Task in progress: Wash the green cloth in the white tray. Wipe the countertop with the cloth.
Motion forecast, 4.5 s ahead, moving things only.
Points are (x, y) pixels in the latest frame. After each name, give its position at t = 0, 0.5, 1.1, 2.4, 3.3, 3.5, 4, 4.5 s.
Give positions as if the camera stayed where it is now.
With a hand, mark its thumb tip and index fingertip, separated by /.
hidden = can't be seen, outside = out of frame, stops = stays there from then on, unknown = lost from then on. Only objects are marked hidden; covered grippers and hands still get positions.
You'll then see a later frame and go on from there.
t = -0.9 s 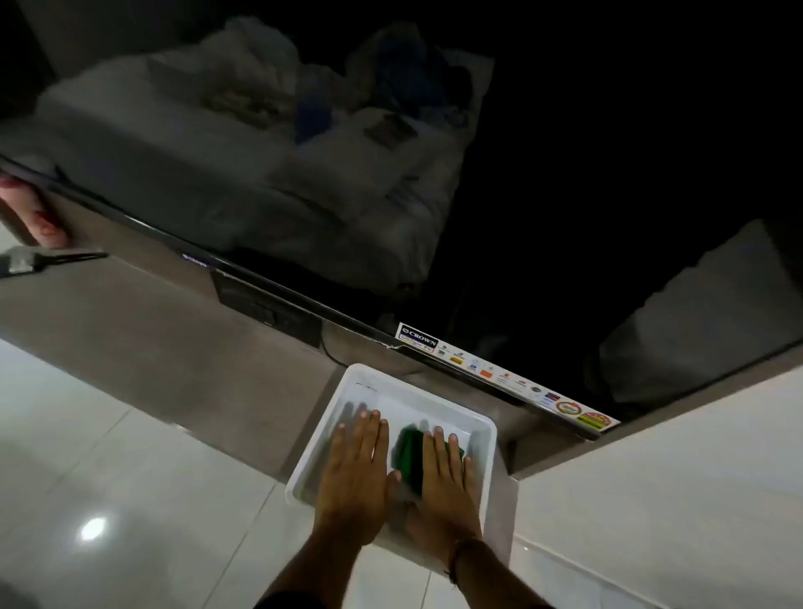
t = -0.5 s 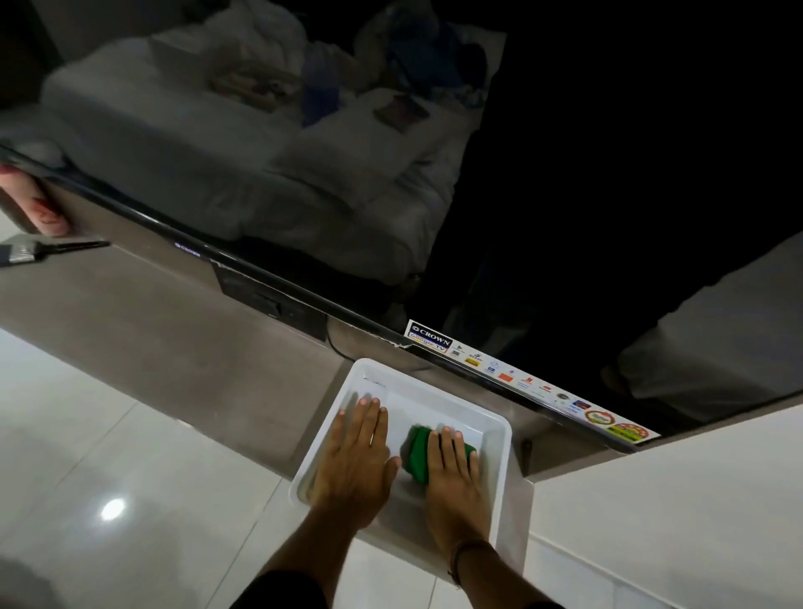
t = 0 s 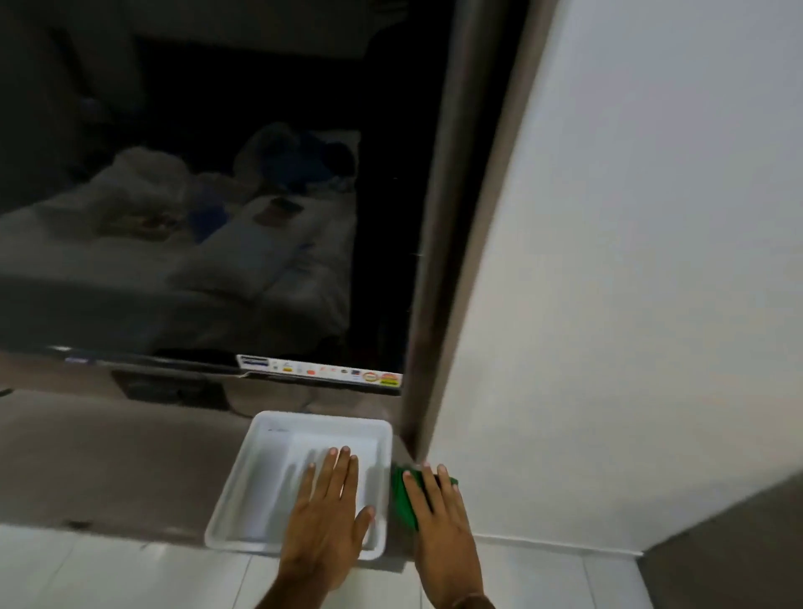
green cloth: (419, 495) outside outside outside outside outside outside outside
left hand: (384, 505)/(358, 453) outside outside outside outside outside outside outside
right hand: (429, 556)/(413, 483) outside outside outside outside outside outside outside

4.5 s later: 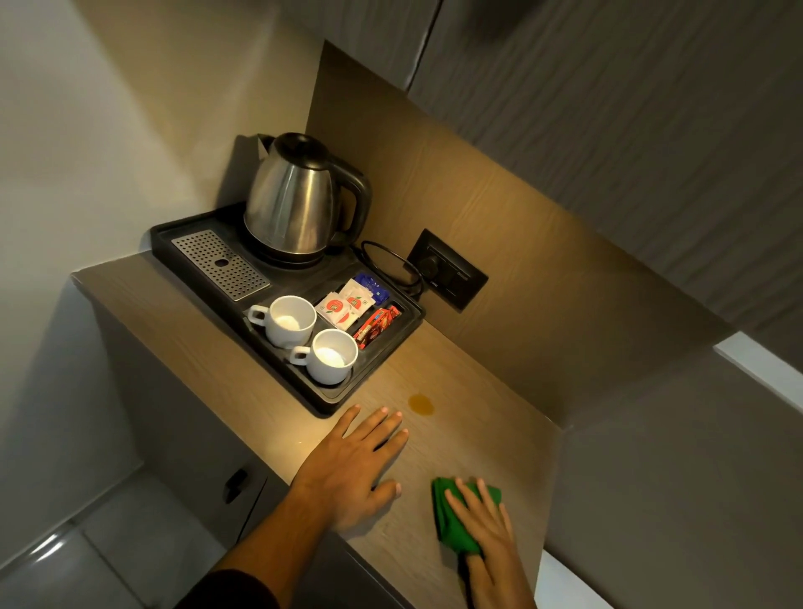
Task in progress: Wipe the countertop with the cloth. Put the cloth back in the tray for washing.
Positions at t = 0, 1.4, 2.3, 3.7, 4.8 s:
green cloth: (463, 512) (452, 390) (488, 450) (359, 568) hidden
left hand: (402, 479)/(406, 425) (405, 479)/(409, 425) (400, 478)/(406, 425) outside/(227, 522) unknown
right hand: (457, 530)/(435, 495) (458, 414)/(441, 374) (493, 471)/(482, 428) outside/(336, 542) unknown

